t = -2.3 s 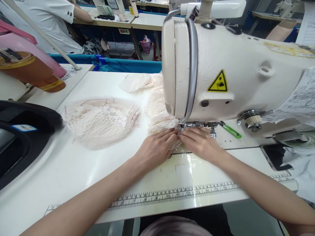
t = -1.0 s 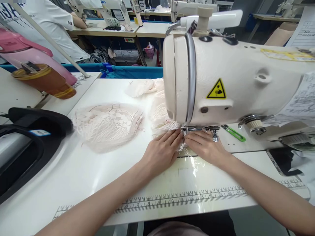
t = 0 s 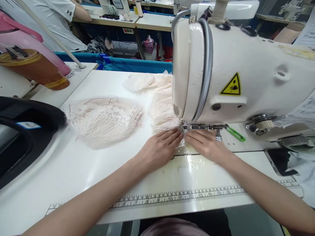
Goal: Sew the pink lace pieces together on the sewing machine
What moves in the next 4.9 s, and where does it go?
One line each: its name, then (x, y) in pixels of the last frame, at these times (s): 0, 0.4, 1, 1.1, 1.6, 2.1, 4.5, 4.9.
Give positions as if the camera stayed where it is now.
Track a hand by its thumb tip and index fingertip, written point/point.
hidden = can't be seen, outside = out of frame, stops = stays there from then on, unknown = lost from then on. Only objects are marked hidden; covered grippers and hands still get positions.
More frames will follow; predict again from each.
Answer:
pink lace piece: (167, 126) (167, 122) (167, 121) (167, 120) (167, 119) (166, 116) (173, 113) (174, 116)
pink lace piece: (106, 120) (106, 120) (106, 120) (106, 120) (106, 120) (106, 120) (106, 120) (108, 126)
left hand: (177, 146)/(185, 135) (176, 143)/(183, 134) (177, 141)/(184, 134) (178, 142)/(184, 133) (179, 143)/(185, 134) (179, 143)/(186, 133) (165, 110)/(168, 101) (135, 146)/(138, 134)
right hand: (194, 139)/(185, 139) (188, 142)/(182, 144) (189, 141)/(182, 143) (190, 140)/(182, 142) (194, 138)/(186, 139) (193, 136)/(187, 136) (196, 137)/(193, 134) (195, 136)/(191, 135)

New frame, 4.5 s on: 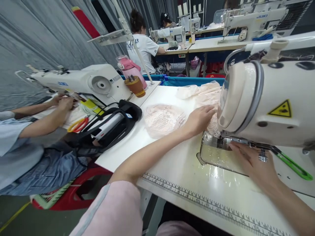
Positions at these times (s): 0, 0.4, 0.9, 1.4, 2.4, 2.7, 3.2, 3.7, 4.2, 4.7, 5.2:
pink lace piece: (213, 122) (210, 110) stops
pink lace piece: (164, 121) (166, 123) (224, 178) (216, 164) (212, 155) (216, 150) (215, 146) (215, 142) stops
left hand: (206, 118)/(209, 111) (178, 141)/(180, 133) (220, 185)/(223, 173) (218, 158)/(224, 147) (216, 151)/(222, 142) (217, 160)/(220, 149) (202, 154)/(205, 151) (212, 146)/(212, 153) (208, 151)/(223, 147) (208, 152)/(223, 146) (215, 154)/(223, 145)
right hand: (233, 149)/(229, 146) (231, 148)/(227, 147) (235, 157)/(220, 157) (239, 151)/(226, 151) (236, 150)/(224, 147) (236, 150)/(226, 149) (228, 156)/(221, 155) (229, 155)/(219, 154) (226, 155)/(216, 157) (226, 154)/(219, 156) (228, 152)/(223, 152)

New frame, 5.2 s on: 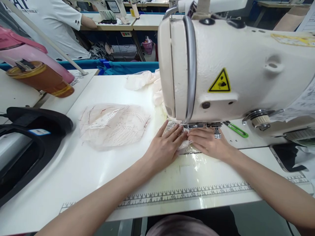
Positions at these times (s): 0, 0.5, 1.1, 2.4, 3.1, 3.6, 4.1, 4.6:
pink lace piece: (178, 135) (177, 133) (174, 131) (174, 130) (172, 127) (175, 129) (172, 130) (172, 125)
left hand: (182, 145)/(187, 133) (177, 145)/(186, 136) (176, 144)/(183, 132) (180, 145)/(183, 131) (177, 142)/(182, 138) (174, 143)/(178, 141) (178, 145)/(175, 147) (176, 151)/(185, 135)
right hand: (192, 139)/(189, 141) (192, 139)/(185, 142) (190, 140)/(184, 142) (197, 136)/(185, 135) (193, 136)/(183, 136) (188, 144)/(185, 145) (183, 151)/(180, 155) (183, 151)/(180, 153)

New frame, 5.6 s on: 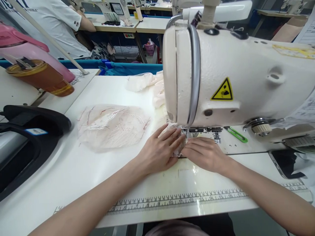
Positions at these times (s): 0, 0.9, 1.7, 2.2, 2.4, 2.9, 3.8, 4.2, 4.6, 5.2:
pink lace piece: (172, 130) (169, 126) (169, 124) (169, 123) (169, 122) (169, 120) (166, 119) (166, 119) (167, 118) (169, 125)
left hand: (177, 152)/(185, 137) (180, 152)/(187, 142) (178, 145)/(181, 140) (178, 144)/(181, 137) (179, 145)/(183, 135) (179, 146)/(184, 135) (180, 144)/(183, 135) (180, 143)/(183, 133) (180, 143)/(183, 132) (132, 125)/(134, 123)
right hand: (189, 150)/(185, 154) (191, 144)/(187, 145) (189, 144)/(182, 146) unknown

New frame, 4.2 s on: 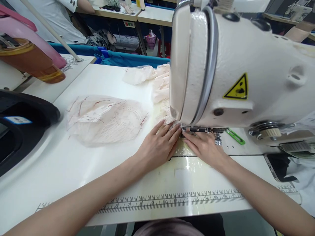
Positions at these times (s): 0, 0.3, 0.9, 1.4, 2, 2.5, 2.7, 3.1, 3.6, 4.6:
pink lace piece: (164, 116) (165, 115) (167, 123) stops
pink lace piece: (107, 119) (107, 119) (102, 124) (107, 125) (176, 185) (181, 179) (177, 172) (177, 161) (177, 160) (173, 152)
left hand: (178, 142)/(182, 132) (178, 142)/(182, 130) (128, 119)/(131, 118) (85, 111)/(93, 103) (166, 173)/(169, 165) (180, 163)/(187, 147) (177, 155)/(185, 140) (179, 149)/(187, 136) (178, 147)/(187, 135) (171, 192)/(174, 188)
right hand: (186, 141)/(183, 133) (187, 141)/(185, 132) (192, 143)/(189, 138) (195, 141)/(194, 143) (194, 140)/(190, 140) (201, 142)/(191, 146) (197, 139)/(189, 139) (195, 138)/(185, 133) (194, 138)/(184, 132) (196, 151)/(190, 157)

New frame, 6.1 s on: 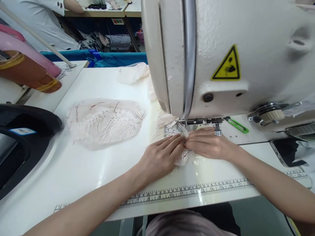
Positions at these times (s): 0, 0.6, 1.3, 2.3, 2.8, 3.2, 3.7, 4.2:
pink lace piece: (173, 137) (174, 135) (169, 130) (170, 129) (171, 125) (171, 124) (168, 122) (166, 120)
left hand: (176, 150)/(186, 145) (177, 150)/(188, 142) (172, 147)/(178, 144) (177, 143)/(183, 131) (179, 143)/(185, 131) (179, 142)/(184, 137) (173, 139)/(179, 134) (175, 140)/(181, 129)
right hand: (191, 147)/(186, 147) (196, 138)/(191, 140) (187, 144)/(182, 146) (191, 135)/(184, 138) (192, 132)/(185, 132) (193, 132)/(185, 131) (188, 138)/(183, 141) (189, 137)/(182, 139)

